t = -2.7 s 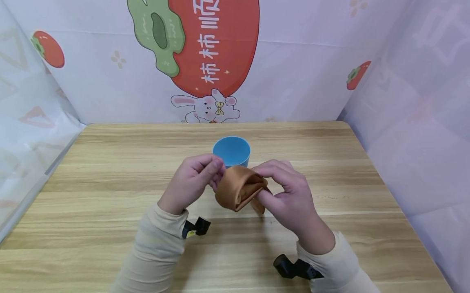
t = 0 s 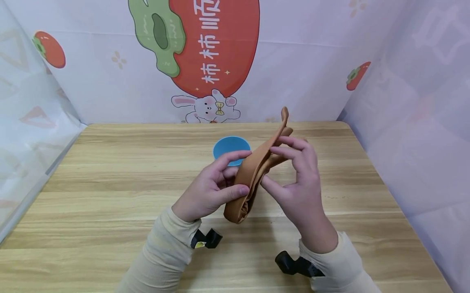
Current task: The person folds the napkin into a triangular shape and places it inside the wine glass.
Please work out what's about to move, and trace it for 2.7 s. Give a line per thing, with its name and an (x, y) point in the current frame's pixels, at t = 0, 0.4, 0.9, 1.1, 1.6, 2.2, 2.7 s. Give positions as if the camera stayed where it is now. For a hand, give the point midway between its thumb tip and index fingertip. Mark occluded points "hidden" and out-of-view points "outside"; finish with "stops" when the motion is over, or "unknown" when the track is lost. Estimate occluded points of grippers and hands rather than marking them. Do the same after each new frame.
brown cloth napkin: (255, 168) (257, 162) (257, 159) (257, 158) (261, 147) (275, 136) hidden
right hand: (266, 163) (265, 174) (253, 171) stops

